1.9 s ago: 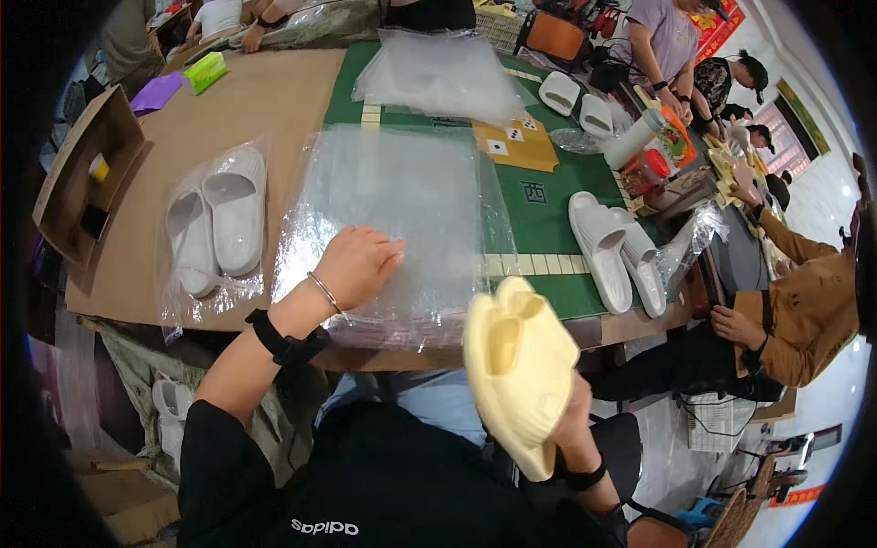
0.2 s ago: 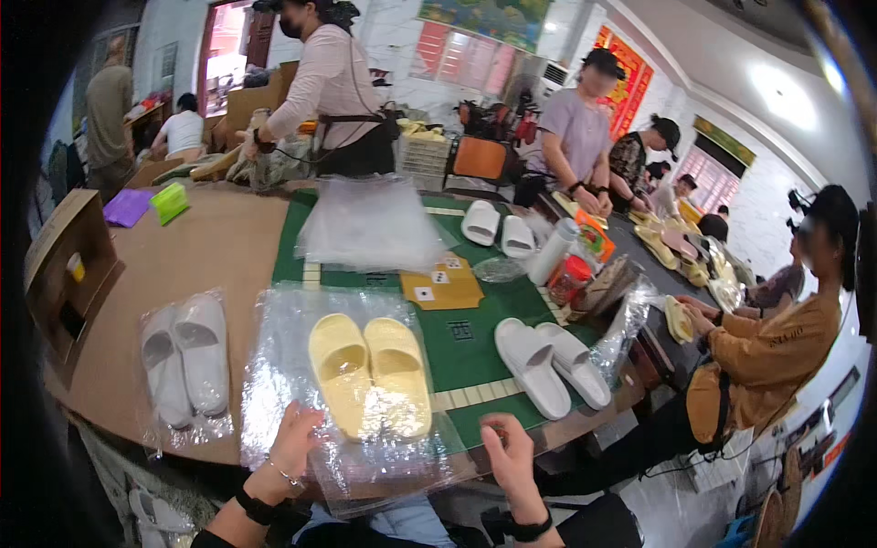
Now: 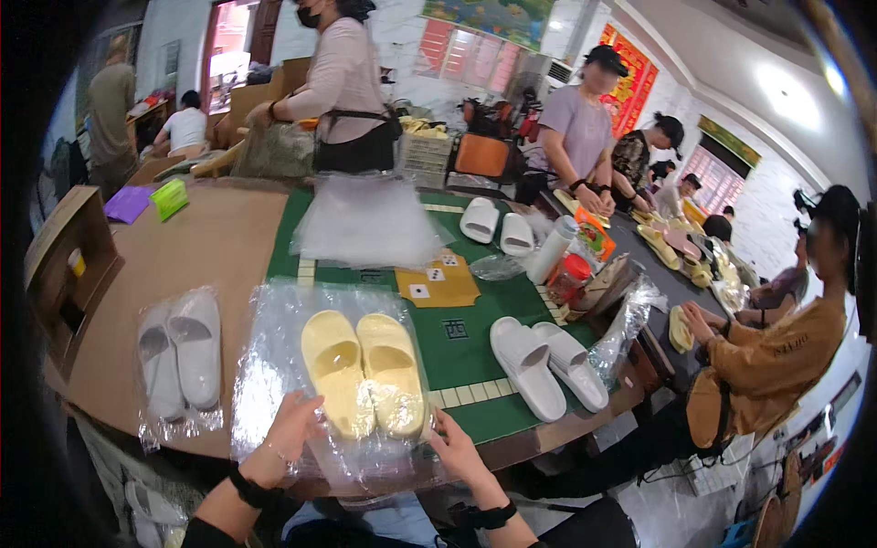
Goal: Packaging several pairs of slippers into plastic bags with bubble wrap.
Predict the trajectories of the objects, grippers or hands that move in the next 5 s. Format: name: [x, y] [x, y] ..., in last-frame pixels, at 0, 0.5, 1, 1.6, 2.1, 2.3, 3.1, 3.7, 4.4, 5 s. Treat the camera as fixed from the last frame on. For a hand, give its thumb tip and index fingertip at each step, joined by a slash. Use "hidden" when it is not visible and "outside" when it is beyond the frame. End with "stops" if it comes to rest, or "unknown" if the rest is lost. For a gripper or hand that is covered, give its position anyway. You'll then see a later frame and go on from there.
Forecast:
pair of yellow slippers: [363, 374] [368, 344] [187, 333] [195, 327] [162, 317] stops
clear plastic bag: [364, 393] [374, 365] [192, 354] [187, 346] [154, 334] stops
pair of white slippers: [547, 366] [547, 366] [547, 366] [547, 366] [536, 369] [519, 366] [483, 430] [464, 489] [398, 451] [340, 357]
clear plastic bag: hidden hidden [329, 381] [329, 381] [329, 381] [329, 381] [329, 381] [339, 371] [353, 384] [341, 385]
left hand: [318, 399]/[312, 393] [344, 369]/[344, 349] [152, 345]/[154, 343] [234, 388]/[238, 369] [179, 369]/[176, 341] [223, 403]/[221, 362] [306, 449]/[311, 417] [332, 411]/[344, 390] [367, 455]/[386, 430] [323, 460]/[344, 435]
right hand: [429, 432]/[437, 410] [451, 430]/[449, 412] [445, 433]/[441, 418] [514, 390]/[521, 382] [530, 370]/[548, 369] [518, 364]/[541, 359] [483, 426]/[502, 439] [485, 491]/[474, 464] [408, 449]/[421, 453] [333, 356]/[348, 359]

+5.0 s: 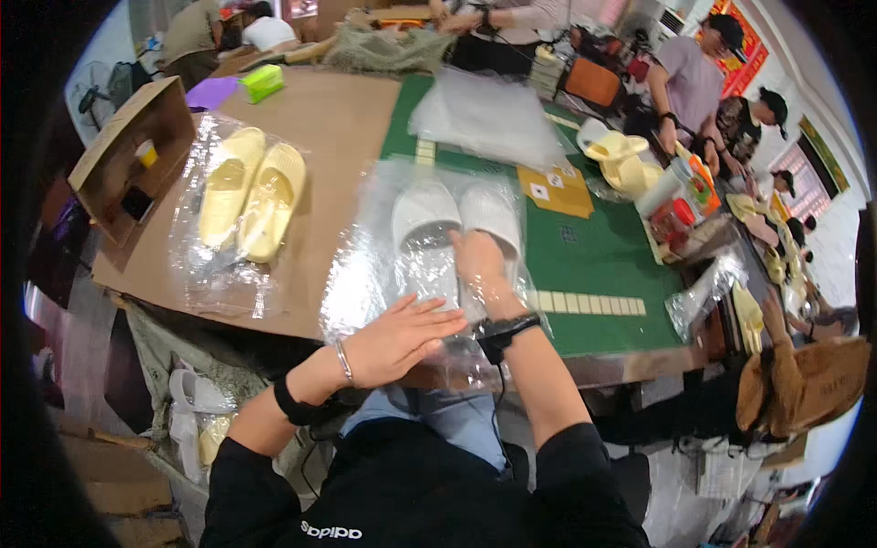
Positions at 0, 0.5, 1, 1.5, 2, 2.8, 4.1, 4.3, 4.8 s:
pair of white slippers: [455, 244] [450, 259] [465, 267] [379, 195] [316, 199] [299, 206] [463, 253] [448, 268] [438, 270]
clear plastic bag: [449, 274] [450, 282] [460, 285] [368, 220] [309, 223] [286, 226] [446, 271] [435, 281] [425, 285]
left hand: [434, 347]/[461, 321] [381, 303]/[381, 296] [442, 301]/[432, 304] [326, 214]/[334, 194] [278, 209]/[277, 164] [274, 212]/[245, 164] [405, 252]/[421, 247] [393, 261]/[399, 257] [366, 279]/[365, 262]
right hand: [448, 242]/[460, 248] [565, 321]/[565, 315] [526, 336]/[521, 341] [547, 329]/[532, 328] [522, 339]/[520, 339] [519, 338]/[517, 338] [510, 320]/[534, 279] [507, 312]/[534, 280] [481, 322]/[520, 289]

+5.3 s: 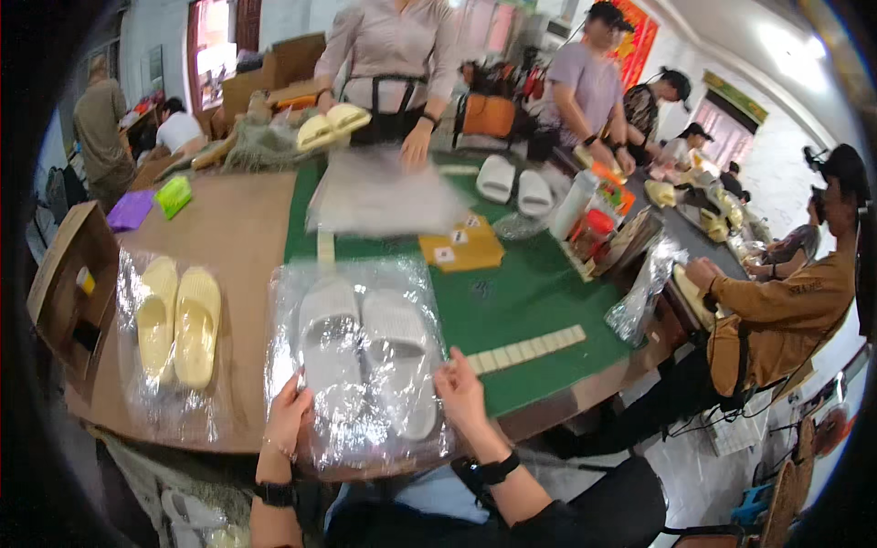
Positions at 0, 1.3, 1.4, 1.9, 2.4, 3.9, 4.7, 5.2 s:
pair of white slippers: [367, 356] [359, 342] [359, 342] [354, 334] [353, 336] [354, 334] [358, 327] [208, 302]
clear plastic bag: [370, 370] [360, 364] [364, 362] [355, 362] [356, 365] [357, 362] [360, 349] [206, 326]
left hand: [308, 393]/[303, 372] [330, 449]/[308, 404] [330, 449]/[310, 404] [328, 446]/[300, 400] [298, 400]/[269, 369] [304, 389]/[304, 395] [317, 353]/[317, 357] [159, 318]/[164, 316]
right hand: [436, 375]/[452, 352] [413, 415]/[407, 390] [412, 406]/[405, 379] [354, 366]/[364, 328] [352, 370]/[350, 337] [353, 406]/[353, 350] [413, 444]/[409, 425] [409, 440]/[404, 415]

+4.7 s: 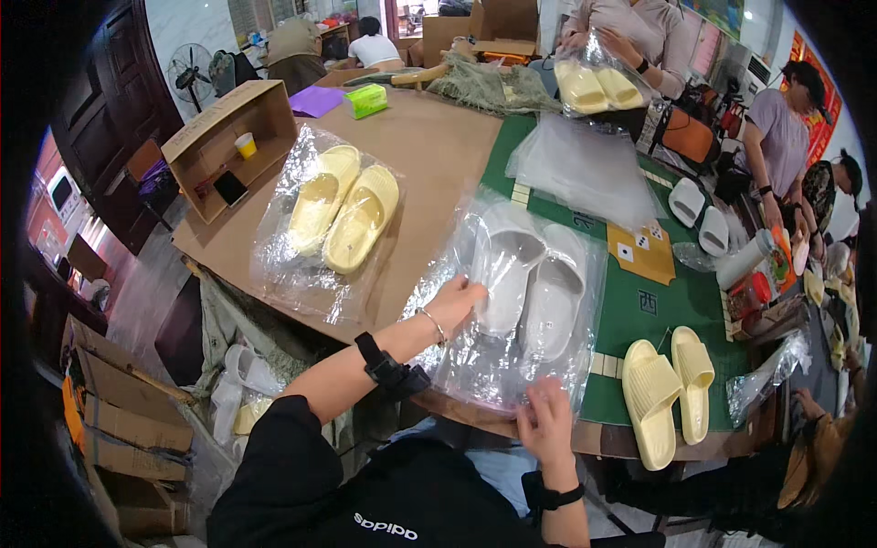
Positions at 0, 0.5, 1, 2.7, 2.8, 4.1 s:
pair of white slippers: [530, 281] [388, 199] [397, 212] stops
clear plastic bag: [521, 301] [375, 219] [387, 234] [385, 241] stops
pair of yellow slippers: [667, 393] [667, 393] [667, 393] [642, 466] [641, 468] [579, 481]
clear plastic bag: hidden [505, 306] [505, 306] [530, 314] [530, 314] [545, 318]
left hand: [482, 286]/[478, 291] [333, 192]/[337, 193] [410, 302]/[421, 253] [488, 386]/[514, 352] [490, 385]/[515, 354] [526, 343]/[541, 327]
right hand: [521, 410]/[530, 391] [520, 405]/[531, 380] [516, 403]/[528, 381] [636, 471]/[650, 453] [632, 474]/[648, 456] [592, 489]/[596, 469]

